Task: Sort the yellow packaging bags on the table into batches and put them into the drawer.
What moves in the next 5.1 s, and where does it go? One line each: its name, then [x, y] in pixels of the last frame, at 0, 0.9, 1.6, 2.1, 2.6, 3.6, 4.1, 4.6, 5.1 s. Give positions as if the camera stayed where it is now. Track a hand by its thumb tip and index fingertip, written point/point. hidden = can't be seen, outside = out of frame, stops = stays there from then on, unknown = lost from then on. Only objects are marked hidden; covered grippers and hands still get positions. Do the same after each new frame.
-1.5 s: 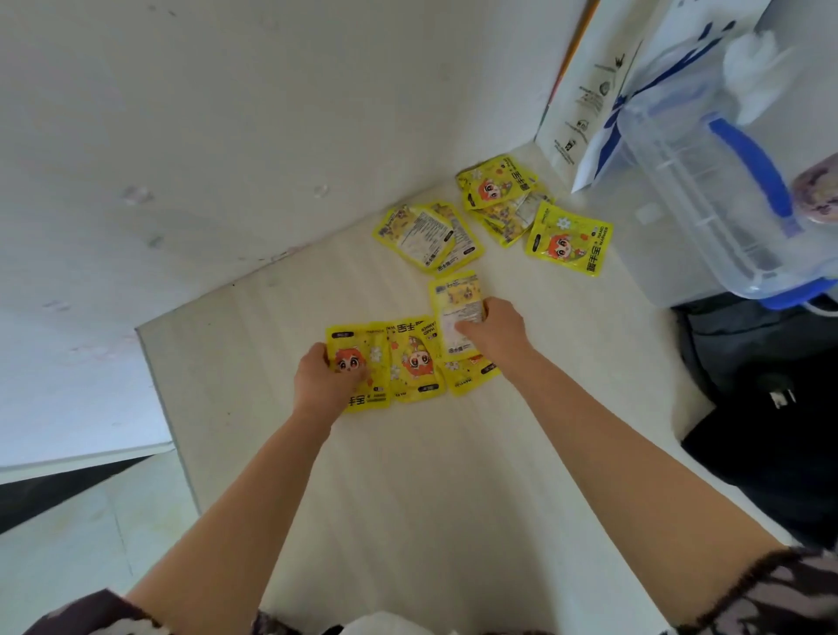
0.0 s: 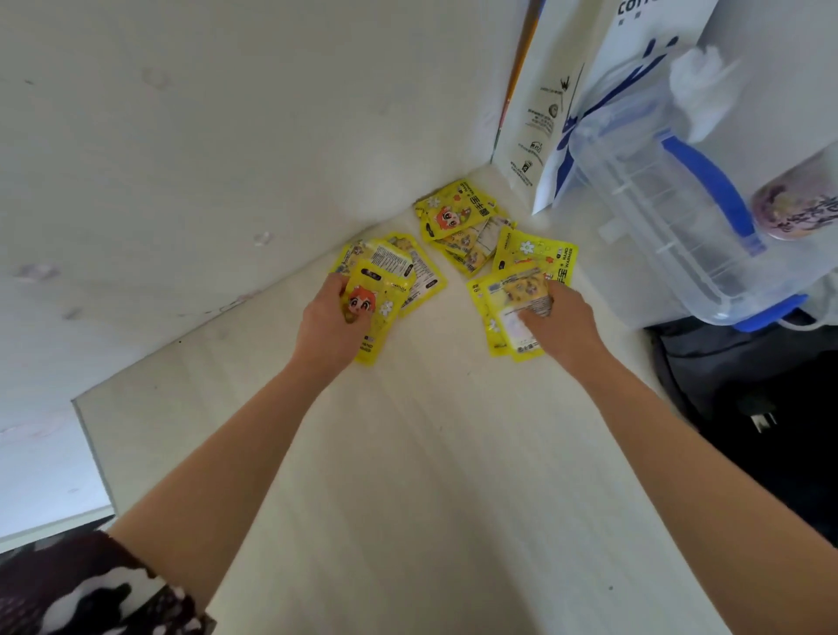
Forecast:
bunch of yellow packets, cartoon side up: [371, 309] [387, 356] [390, 372] [384, 382] [382, 440] outside outside outside outside
bunch of yellow packets, label side up: [516, 309] [501, 335] [492, 351] [503, 372] [543, 458] outside outside outside outside
left hand: [367, 308]/[355, 294] [393, 349]/[382, 337] [386, 365]/[396, 326] [378, 367]/[372, 343] [373, 432]/[359, 427] outside outside outside outside
right hand: [524, 309]/[533, 288] [510, 333]/[514, 307] [517, 344]/[513, 324] [526, 371]/[527, 354] [546, 456]/[547, 441] outside outside outside outside

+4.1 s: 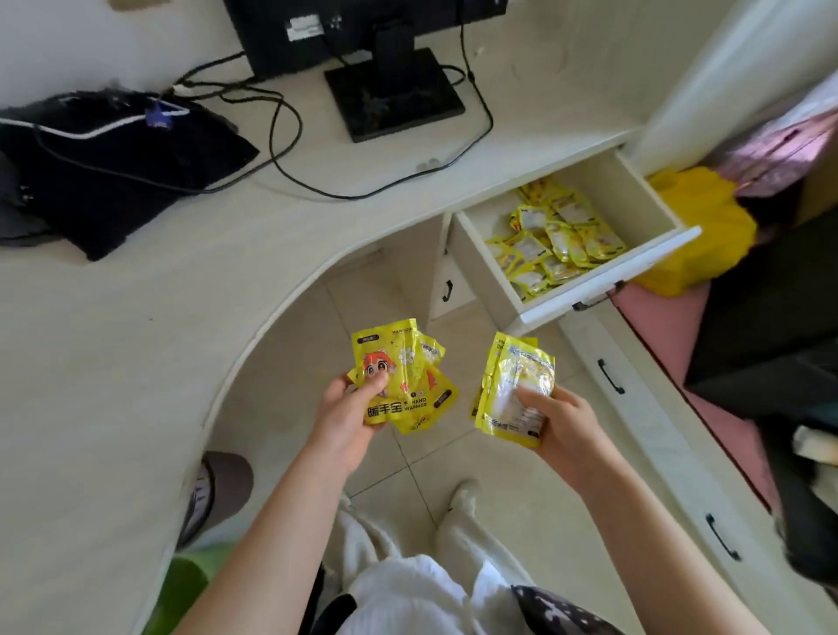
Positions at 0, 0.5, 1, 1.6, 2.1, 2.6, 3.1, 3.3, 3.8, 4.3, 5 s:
bunch of yellow packets, cartoon side up: [397, 374] [536, 318] [552, 258] [551, 250] [542, 261] [541, 260] [541, 260] [541, 260] hidden hidden hidden
bunch of yellow packets, label side up: [515, 389] [657, 345] [659, 245] [630, 210] [582, 238] [585, 239] [585, 239] [585, 239] hidden hidden hidden
left hand: [390, 379]/[381, 371] [531, 321]/[519, 314] [549, 257]/[535, 260] [547, 246]/[532, 256] [541, 258]/[519, 268] [534, 265]/[522, 264] [467, 348]/[457, 346] [416, 411]/[406, 408] [250, 491]/[241, 488] [51, 492]/[49, 493] outside
right hand: [514, 396]/[505, 383] [651, 355]/[640, 340] [654, 259]/[649, 248] [628, 216]/[622, 216] [601, 238]/[586, 237] [608, 208]/[591, 212] [508, 285]/[496, 289] [453, 328]/[446, 330] [287, 386]/[275, 387] [75, 368]/[66, 370] outside

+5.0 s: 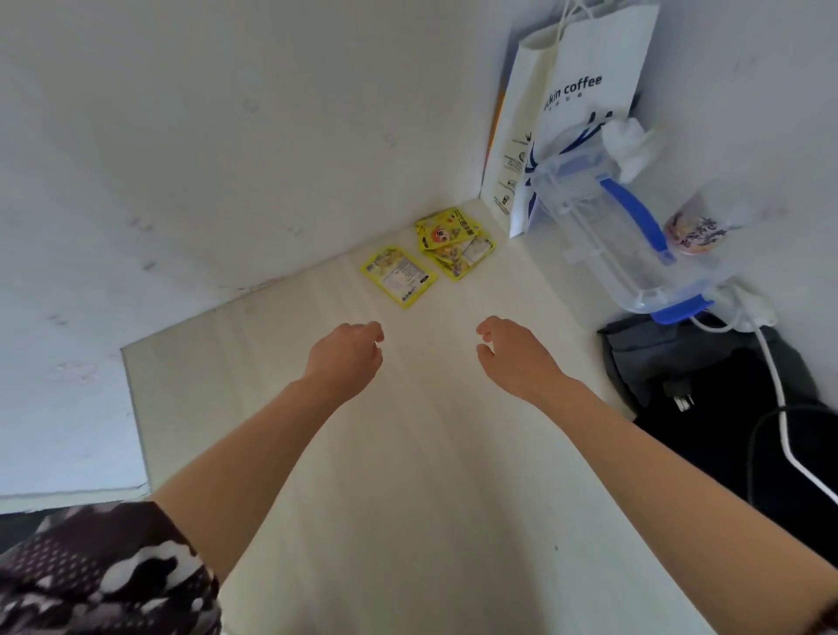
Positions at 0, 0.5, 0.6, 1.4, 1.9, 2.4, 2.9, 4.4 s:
yellow packets with white label: [398, 275] [409, 278] [410, 282] [402, 304] [417, 307] [459, 287] [461, 299] [416, 475]
small pile of yellow cartoon packets: [454, 241] [448, 239] [445, 241] [468, 302] [483, 295] [506, 302] [500, 301] [520, 487]
left hand: [372, 341]/[378, 334] [387, 272]/[406, 250] [394, 273]/[410, 244] [398, 309]/[397, 278] [421, 307]/[411, 286] [454, 272]/[448, 275] [459, 293]/[454, 289] [415, 485]/[411, 465]
right hand: [483, 343]/[480, 329] [466, 245]/[465, 240] [460, 238]/[460, 224] [463, 301]/[460, 269] [480, 284]/[503, 286] [508, 279]/[526, 288] [494, 292]/[506, 293] [525, 484]/[519, 467]

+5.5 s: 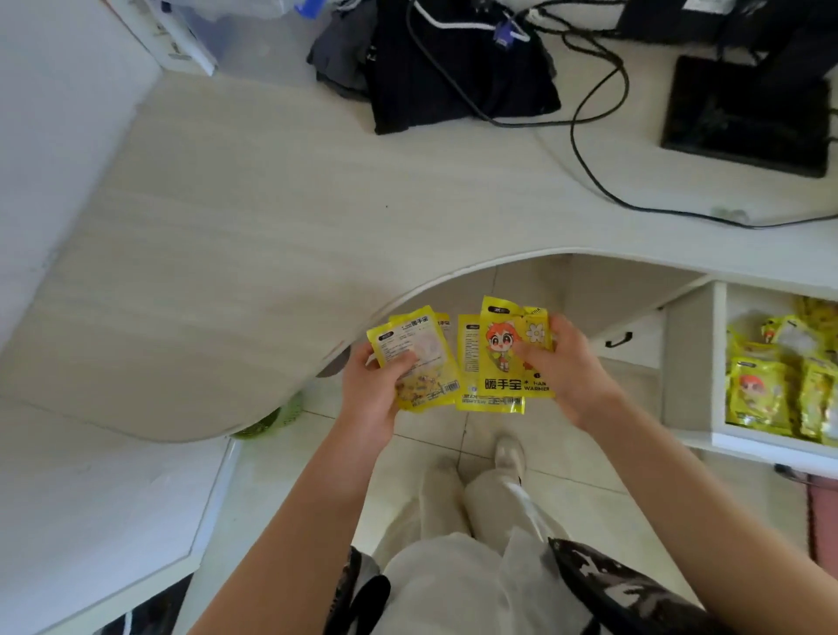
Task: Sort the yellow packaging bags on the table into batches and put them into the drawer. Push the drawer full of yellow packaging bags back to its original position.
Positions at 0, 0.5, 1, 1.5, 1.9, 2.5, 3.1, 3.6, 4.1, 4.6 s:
yellow packets with white label: [416, 359] [672, 449] outside outside outside outside outside outside hidden hidden
small pile of yellow cartoon packets: [507, 352] [721, 465] outside outside outside outside outside outside outside hidden
white drawer with black handle: [773, 373] [773, 373] [773, 373] [773, 373] [773, 373] [773, 373] [805, 387] [797, 374] [794, 342] [797, 333]
left hand: [416, 359]/[404, 344] [615, 427]/[604, 407] [820, 459]/[789, 435] outside/[815, 388] [814, 390]/[779, 369] [770, 397]/[744, 375] [772, 464]/[759, 466] [774, 425]/[746, 420] [766, 338]/[770, 337] [792, 305]/[731, 298]
right hand: [511, 342]/[517, 325] [745, 465]/[743, 444] outside outside outside outside outside outside outside outside

